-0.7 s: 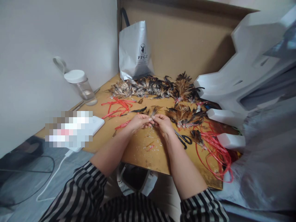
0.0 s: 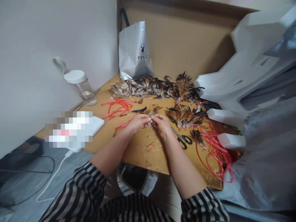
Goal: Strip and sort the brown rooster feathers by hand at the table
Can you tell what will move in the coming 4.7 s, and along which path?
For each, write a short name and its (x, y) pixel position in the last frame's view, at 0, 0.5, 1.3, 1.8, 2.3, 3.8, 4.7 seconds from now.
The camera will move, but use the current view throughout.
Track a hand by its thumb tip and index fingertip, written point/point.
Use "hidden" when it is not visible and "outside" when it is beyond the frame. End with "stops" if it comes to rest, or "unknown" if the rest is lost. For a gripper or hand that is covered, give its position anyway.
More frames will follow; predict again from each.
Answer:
small bunch of brown feathers: (153, 112) (153, 112) (144, 105) (147, 108) (147, 109) (151, 111) (152, 112)
left hand: (153, 119)/(151, 121) (153, 119)/(152, 122) (146, 111)/(145, 113) (148, 114)/(148, 115) (147, 115)/(146, 116) (150, 117)/(150, 118) (151, 119)/(150, 119)
right hand: (152, 116)/(154, 118) (152, 116)/(155, 119) (150, 124)/(151, 126) (150, 124)/(151, 125) (154, 121)/(154, 122) (154, 117)/(157, 118) (152, 117)/(154, 118)

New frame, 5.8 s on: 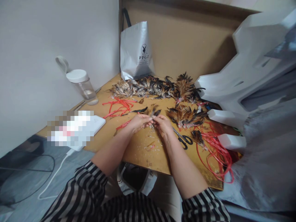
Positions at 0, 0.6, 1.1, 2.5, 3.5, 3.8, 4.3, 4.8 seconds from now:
small bunch of brown feathers: (154, 112) (147, 107) (150, 109) (154, 112) (155, 113) (154, 113) (144, 105) (143, 105)
left hand: (153, 119)/(153, 121) (148, 112)/(147, 115) (150, 115)/(149, 116) (154, 119)/(153, 122) (154, 122)/(154, 124) (153, 122)/(153, 124) (147, 112)/(147, 113) (146, 111)/(146, 113)
right hand: (153, 116)/(156, 120) (153, 123)/(152, 125) (155, 119)/(156, 120) (154, 116)/(157, 120) (152, 117)/(153, 120) (151, 117)/(152, 120) (155, 119)/(154, 121) (149, 123)/(150, 124)

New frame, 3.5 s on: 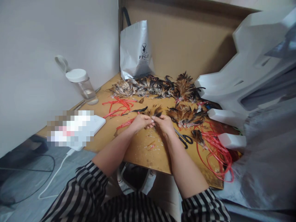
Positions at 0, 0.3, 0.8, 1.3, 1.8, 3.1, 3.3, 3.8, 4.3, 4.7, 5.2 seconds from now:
small bunch of brown feathers: (155, 112) (155, 113) (144, 105) (143, 105) (144, 105) (149, 110) (149, 110) (150, 112) (152, 112) (152, 111) (140, 103)
left hand: (154, 121)/(154, 124) (153, 121)/(153, 124) (147, 111)/(147, 113) (146, 111)/(146, 112) (146, 111)/(146, 113) (152, 117)/(152, 118) (151, 117)/(152, 116) (153, 118)/(153, 120) (154, 120)/(154, 122) (154, 120)/(153, 124) (146, 109)/(145, 112)
right hand: (152, 117)/(154, 120) (152, 117)/(152, 120) (155, 119)/(155, 120) (149, 122)/(150, 123) (152, 122)/(152, 120) (154, 114)/(153, 117) (156, 115)/(154, 114) (155, 116)/(157, 119) (153, 116)/(155, 120) (152, 117)/(155, 119) (152, 119)/(152, 120)

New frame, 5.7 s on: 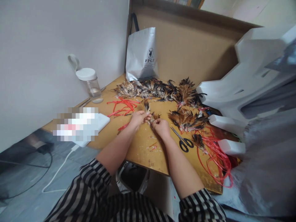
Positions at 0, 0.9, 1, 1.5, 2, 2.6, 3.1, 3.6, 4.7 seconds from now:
small bunch of brown feathers: (145, 106) (148, 106) (149, 106) (148, 107) (154, 111) (156, 112) (157, 112) (146, 104) (153, 110)
left hand: (150, 112)/(150, 115) (152, 113)/(153, 114) (152, 114)/(153, 115) (152, 115)/(153, 115) (156, 119)/(156, 121) (157, 120)/(155, 123) (157, 120)/(155, 123) (150, 111)/(149, 115) (156, 118)/(155, 120)
right hand: (153, 123)/(153, 125) (158, 117)/(158, 123) (156, 119)/(157, 125) (156, 119)/(157, 121) (157, 117)/(159, 119) (157, 117)/(157, 119) (157, 116)/(157, 118) (152, 124)/(153, 125) (159, 117)/(160, 118)

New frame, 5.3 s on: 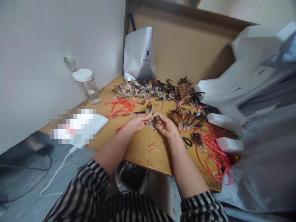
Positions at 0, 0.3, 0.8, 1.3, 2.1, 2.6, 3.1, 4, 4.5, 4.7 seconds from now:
small bunch of brown feathers: (149, 110) (151, 111) (153, 112) (151, 111) (147, 106) (150, 110) (152, 111) (139, 101) (141, 102) (144, 103)
left hand: (151, 117)/(152, 117) (153, 119)/(153, 119) (155, 121)/(155, 123) (154, 119)/(153, 121) (151, 115)/(152, 116) (153, 117)/(153, 119) (155, 119)/(155, 122) (144, 108)/(144, 110) (146, 109)/(146, 111) (149, 112)/(148, 114)
right hand: (159, 116)/(159, 116) (156, 118)/(158, 120) (155, 117)/(158, 120) (158, 117)/(158, 117) (151, 122)/(150, 121) (157, 116)/(157, 117) (155, 117)/(156, 118) (150, 121)/(149, 123) (149, 124)/(149, 126) (153, 120)/(154, 120)

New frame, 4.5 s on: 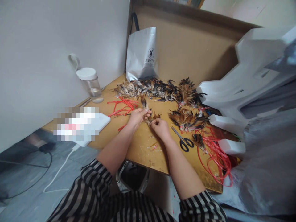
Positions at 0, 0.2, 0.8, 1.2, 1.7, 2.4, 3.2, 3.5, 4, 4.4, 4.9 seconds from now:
small bunch of brown feathers: (144, 102) (147, 103) (153, 109) (153, 110) (153, 110) (153, 112) (153, 112) (153, 111) (154, 110) stops
left hand: (149, 109)/(149, 111) (151, 112)/(151, 114) (157, 119)/(156, 120) (156, 118)/(156, 120) (156, 118)/(155, 120) (156, 120)/(157, 121) (155, 119)/(154, 119) (155, 119)/(155, 120) (157, 119)/(157, 121) stops
right hand: (152, 124)/(152, 126) (156, 120)/(157, 120) (160, 117)/(162, 118) (158, 117)/(160, 119) (159, 116)/(160, 119) (159, 115)/(161, 120) (158, 119)/(158, 118) (159, 117)/(160, 120) stops

